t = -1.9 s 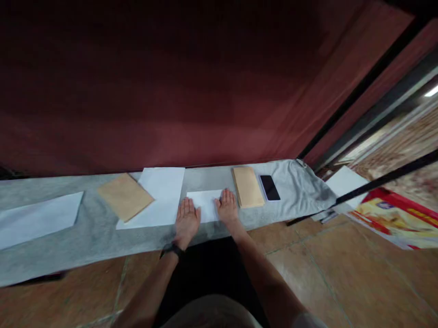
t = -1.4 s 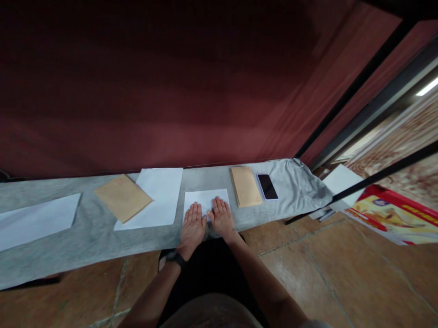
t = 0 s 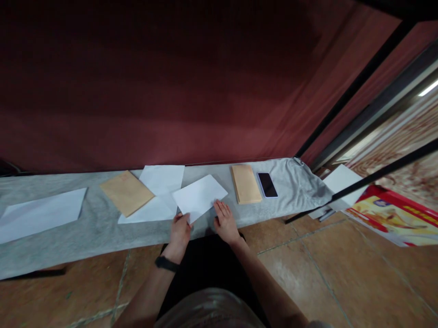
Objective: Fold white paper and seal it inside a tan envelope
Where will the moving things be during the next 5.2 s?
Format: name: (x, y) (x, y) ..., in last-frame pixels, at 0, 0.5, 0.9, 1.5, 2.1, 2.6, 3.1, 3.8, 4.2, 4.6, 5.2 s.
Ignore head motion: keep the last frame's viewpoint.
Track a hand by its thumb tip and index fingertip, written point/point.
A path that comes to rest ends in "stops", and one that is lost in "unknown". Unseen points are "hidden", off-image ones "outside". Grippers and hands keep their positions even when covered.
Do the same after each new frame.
folded white paper: (200, 198) (202, 204) (208, 204) stops
left hand: (189, 214)/(185, 216) (208, 222)/(205, 221) (205, 226)/(203, 221) (196, 212)/(196, 212) (197, 215)/(199, 215) (196, 207)/(195, 215) (198, 204)/(196, 209) (199, 204)/(196, 209) (197, 204)/(194, 204) (216, 212)/(212, 200) (207, 211)/(202, 199)
right hand: (218, 219)/(214, 203) (217, 220)/(209, 209) (226, 219)/(214, 213) (223, 212)/(221, 211) (221, 213)/(219, 211) (224, 207)/(223, 209) (225, 207)/(225, 207) (211, 210)/(212, 200) (209, 210)/(214, 199) (213, 212)/(213, 199) (220, 211)/(223, 200)

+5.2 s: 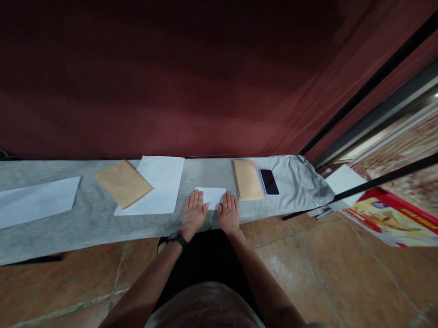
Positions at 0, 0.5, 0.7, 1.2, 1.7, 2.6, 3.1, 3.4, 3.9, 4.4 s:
left hand: (206, 205)/(201, 193) (220, 209)/(222, 198) (218, 205)/(218, 194) (208, 204)/(210, 192) (207, 201)/(203, 189) (212, 211)/(208, 197) (204, 211)/(205, 198) (203, 210)/(201, 197) (225, 206)/(226, 196) (217, 200)/(214, 189)
right hand: (220, 206)/(223, 195) (215, 215)/(216, 202) (216, 214)/(216, 202) (210, 203)/(213, 193) (217, 201)/(222, 191) (220, 201)/(224, 191) (206, 215)/(208, 202) (216, 214)/(221, 201) stops

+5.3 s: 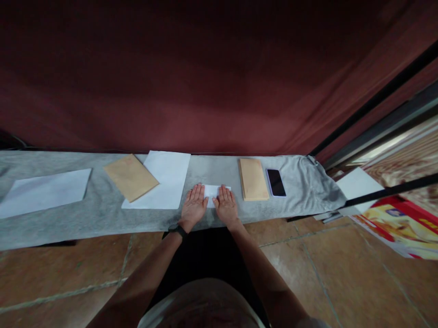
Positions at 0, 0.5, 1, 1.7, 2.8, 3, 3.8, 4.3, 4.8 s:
left hand: (206, 200)/(203, 187) (208, 200)/(205, 187) (223, 206)/(225, 195) (212, 198)/(210, 187) (204, 195)/(202, 187) (204, 194)/(204, 190) (206, 198)/(198, 183) (201, 196)/(203, 182) (214, 212)/(217, 198)
right hand: (214, 200)/(220, 188) (220, 200)/(229, 189) (226, 203)/(229, 191) (223, 200)/(227, 190) (220, 203)/(227, 191) (219, 204)/(226, 192) (227, 197)/(227, 193) (231, 203)/(231, 194) (215, 210)/(219, 198)

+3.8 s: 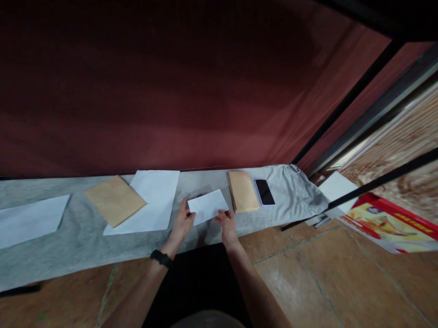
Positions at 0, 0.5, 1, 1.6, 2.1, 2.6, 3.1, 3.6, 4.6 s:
left hand: (197, 215)/(188, 199) (192, 213)/(193, 198) (207, 228)/(208, 214) (207, 223)/(205, 210) (206, 216)/(203, 204) (204, 217)/(205, 205) (202, 216)/(198, 203) (207, 215)/(204, 204) (198, 214)/(192, 203)
right hand: (218, 211)/(218, 207) (223, 217)/(223, 207) (208, 226)/(211, 214) (215, 227)/(218, 214) (216, 226)/(218, 214) (205, 214)/(208, 203) (213, 213)/(217, 201) stops

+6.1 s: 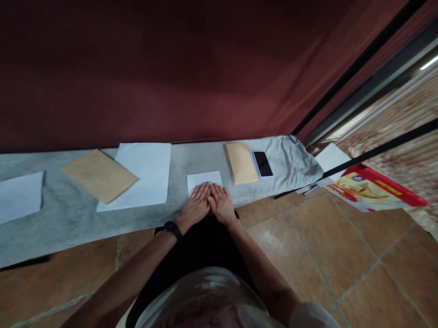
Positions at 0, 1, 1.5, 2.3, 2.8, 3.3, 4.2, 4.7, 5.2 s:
left hand: (209, 202)/(212, 188) (203, 206)/(205, 191) (201, 190)/(201, 178) (200, 191)/(191, 178) (207, 197)/(204, 184) (206, 203)/(200, 188) (197, 204)/(192, 189) (211, 190)/(207, 177) (200, 190)/(195, 178)
right hand: (209, 199)/(210, 187) (202, 199)/(203, 187) (201, 188)/(201, 179) (210, 188)/(215, 176) (211, 188)/(216, 176) (212, 187)/(216, 176) (214, 201)/(217, 188) (214, 201)/(216, 188) (209, 191)/(211, 181)

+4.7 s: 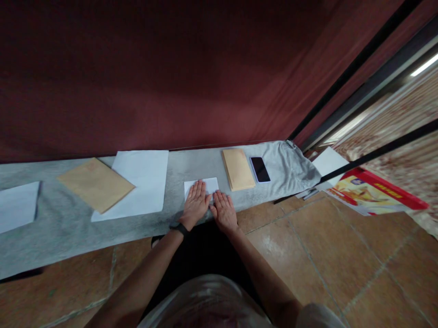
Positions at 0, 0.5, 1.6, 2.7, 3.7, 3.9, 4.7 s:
left hand: (209, 197)/(205, 183) (198, 196)/(193, 184) (194, 198)/(187, 186) (201, 207)/(201, 192) (197, 208)/(188, 192) (195, 208)/(187, 193) (198, 197)/(195, 184)
right hand: (212, 208)/(214, 194) (207, 197)/(209, 188) (207, 195)/(214, 183) (200, 205)/(201, 193) (211, 204)/(217, 191) (214, 204)/(220, 191) (204, 194)/(207, 183)

